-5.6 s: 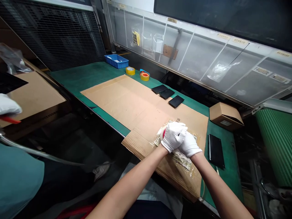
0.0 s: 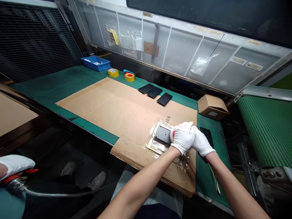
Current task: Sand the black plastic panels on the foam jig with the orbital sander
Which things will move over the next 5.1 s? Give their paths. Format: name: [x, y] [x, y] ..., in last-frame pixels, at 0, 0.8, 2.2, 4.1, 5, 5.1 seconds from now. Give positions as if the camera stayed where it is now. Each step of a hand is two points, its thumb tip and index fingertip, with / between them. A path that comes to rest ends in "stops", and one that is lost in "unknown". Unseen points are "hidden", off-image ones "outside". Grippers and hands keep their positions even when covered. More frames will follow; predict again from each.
orbital sander with red pad: [180, 136] [197, 133] stops
black plastic panel: [164, 135] [163, 135] [160, 152] [111, 115] stops
black plastic panel: [146, 89] [146, 89] [146, 89] [206, 142] [143, 185] [143, 186]
cream-handled trimming knife: [217, 186] [217, 186] [213, 173] outside [181, 188] [180, 189]
left hand: [194, 129]/[194, 126] [161, 157]/[162, 151] [150, 140]/[172, 146] unknown
right hand: [187, 137]/[186, 131] [166, 144]/[164, 127] [213, 181]/[212, 177] [250, 156]/[237, 149] [183, 199]/[181, 178] [183, 199]/[180, 179]

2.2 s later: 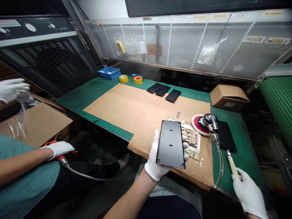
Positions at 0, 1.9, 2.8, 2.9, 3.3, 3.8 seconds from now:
black plastic panel: [171, 144] [125, 116] stops
black plastic panel: [154, 88] [226, 134] [163, 177] [163, 177] [162, 177] [161, 161]
cream-handled trimming knife: [233, 165] outside [194, 174] [193, 175] [192, 181] [226, 171]
right hand: [233, 174]/[233, 171] [266, 137]/[253, 134] [195, 184]/[192, 165] [195, 184]/[191, 165] [195, 189]/[190, 169] [224, 177]/[221, 165]

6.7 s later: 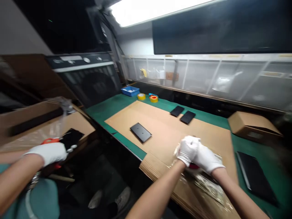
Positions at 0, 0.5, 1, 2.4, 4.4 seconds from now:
orbital sander with red pad: [194, 163] [192, 155] [201, 163] [207, 165] [214, 160]
left hand: [198, 140]/[203, 140] [203, 142]/[206, 140] [208, 145]/[211, 145] unknown

